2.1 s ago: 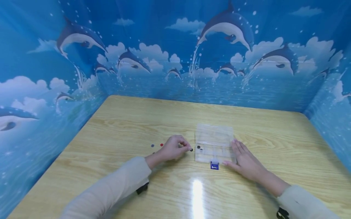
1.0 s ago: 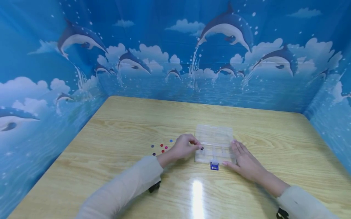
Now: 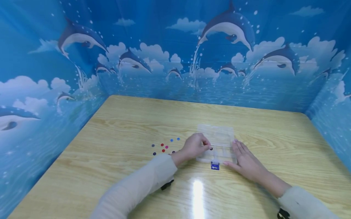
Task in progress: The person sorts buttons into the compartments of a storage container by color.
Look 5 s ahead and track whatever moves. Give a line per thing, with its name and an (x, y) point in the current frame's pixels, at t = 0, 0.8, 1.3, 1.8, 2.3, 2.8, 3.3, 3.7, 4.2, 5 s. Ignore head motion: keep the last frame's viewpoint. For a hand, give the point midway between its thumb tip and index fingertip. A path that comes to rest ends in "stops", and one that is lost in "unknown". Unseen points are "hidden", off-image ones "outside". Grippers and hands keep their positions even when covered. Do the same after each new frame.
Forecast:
left hand: (210, 148) (212, 149) (211, 145) (208, 145) (205, 147) (201, 151) (197, 152) (192, 153) (184, 154) (176, 154)

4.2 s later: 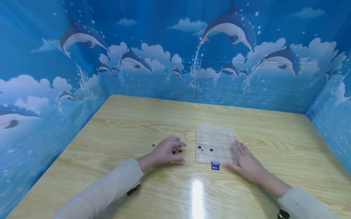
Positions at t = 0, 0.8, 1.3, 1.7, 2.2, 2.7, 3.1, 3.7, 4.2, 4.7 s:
dark purple button: (174, 152) (174, 152) (174, 152) (174, 152) (174, 152) (174, 152) (174, 152) (175, 151) (179, 149) (183, 148)
left hand: (185, 154) (176, 154) (175, 152) (175, 153) (175, 153) (174, 153) (173, 152) (174, 150) (177, 149) (181, 148)

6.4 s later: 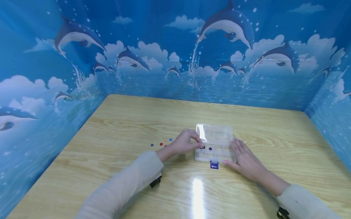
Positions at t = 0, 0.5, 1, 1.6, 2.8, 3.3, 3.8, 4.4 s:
dark purple button: (203, 147) (209, 147) (214, 146) (218, 146) (213, 147) (210, 148) stops
left hand: (202, 146) (207, 146) (213, 145) (217, 146) (212, 145) (211, 146) (206, 143) (198, 147)

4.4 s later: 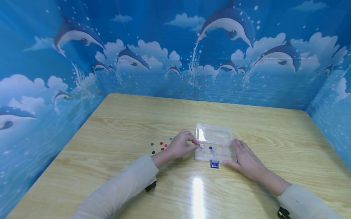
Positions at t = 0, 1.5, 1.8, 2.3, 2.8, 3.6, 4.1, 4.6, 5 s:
left hand: (198, 147) (189, 151) (183, 149) (177, 145) (179, 146) (180, 148) stops

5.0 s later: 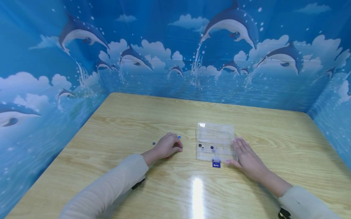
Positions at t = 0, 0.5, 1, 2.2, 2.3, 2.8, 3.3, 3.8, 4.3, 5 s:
red button: (181, 150) (181, 150) (182, 149) (188, 145) (188, 144) (194, 144) (200, 144) (206, 144) (210, 145) (216, 145)
left hand: (182, 150) (181, 149) (182, 148) (187, 144) (188, 144) (193, 143) (200, 143) (205, 144) (210, 144) (215, 144)

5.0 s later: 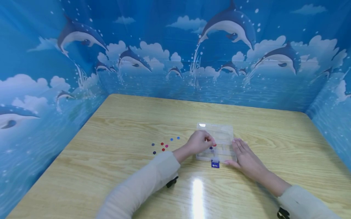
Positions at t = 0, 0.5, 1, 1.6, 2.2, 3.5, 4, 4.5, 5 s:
red button: (215, 145) (219, 145) (222, 148) stops
left hand: (214, 145) (218, 145) (221, 148) (221, 148) (218, 143) (201, 145) (197, 146) (190, 146) (184, 148)

